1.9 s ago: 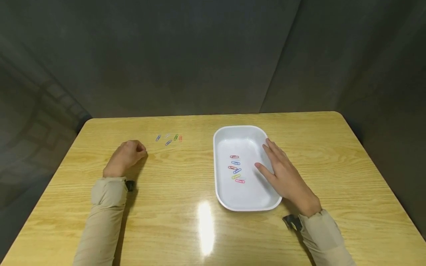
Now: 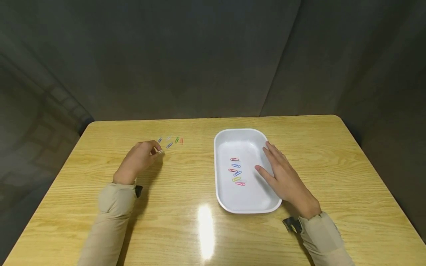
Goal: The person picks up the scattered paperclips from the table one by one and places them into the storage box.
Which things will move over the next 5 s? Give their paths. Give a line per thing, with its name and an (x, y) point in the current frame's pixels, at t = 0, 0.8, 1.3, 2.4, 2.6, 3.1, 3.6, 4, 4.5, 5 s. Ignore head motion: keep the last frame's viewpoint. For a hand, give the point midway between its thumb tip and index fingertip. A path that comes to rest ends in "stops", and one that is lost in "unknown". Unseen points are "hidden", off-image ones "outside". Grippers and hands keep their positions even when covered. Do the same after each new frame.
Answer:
white paperclip: (160, 151) (186, 154) (197, 152) (229, 159) (235, 162) (242, 167) (246, 172) (246, 175) stops
left hand: (161, 155) (188, 157) (200, 154) (230, 161) (236, 164) (244, 170) (247, 173) (246, 175) (246, 174) (244, 169)

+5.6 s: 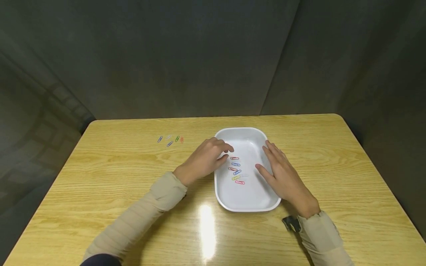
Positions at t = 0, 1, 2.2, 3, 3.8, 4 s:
left hand: (232, 155) (206, 145) (178, 143) (171, 146) stops

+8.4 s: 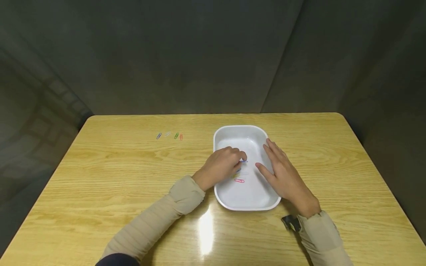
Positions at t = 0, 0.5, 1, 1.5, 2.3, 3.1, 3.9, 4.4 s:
left hand: (246, 163) (246, 162) (246, 161) (244, 157) (220, 142) (194, 136) (176, 133) (169, 131)

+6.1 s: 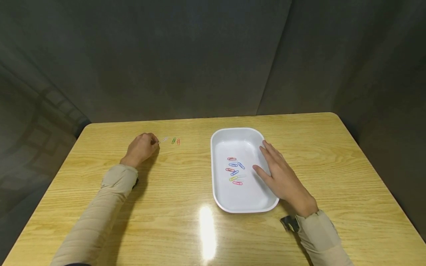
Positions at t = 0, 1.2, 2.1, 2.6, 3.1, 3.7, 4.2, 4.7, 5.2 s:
blue paperclip: (157, 143) (157, 144) (176, 142) (185, 143) (195, 145) (204, 146) (216, 147) (227, 153) (236, 161)
left hand: (157, 144) (156, 143) (176, 143) (185, 144) (194, 146) (205, 148) (215, 149) (226, 155) (235, 163)

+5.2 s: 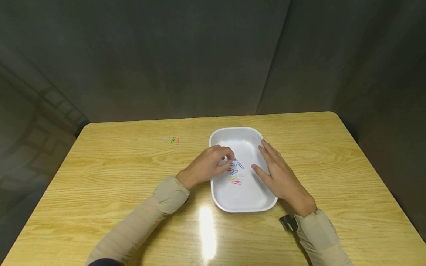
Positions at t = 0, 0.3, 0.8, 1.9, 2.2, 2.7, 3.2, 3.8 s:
left hand: (234, 162) (236, 165) (236, 166) (226, 153) (220, 149) (208, 145) (193, 140) (180, 137)

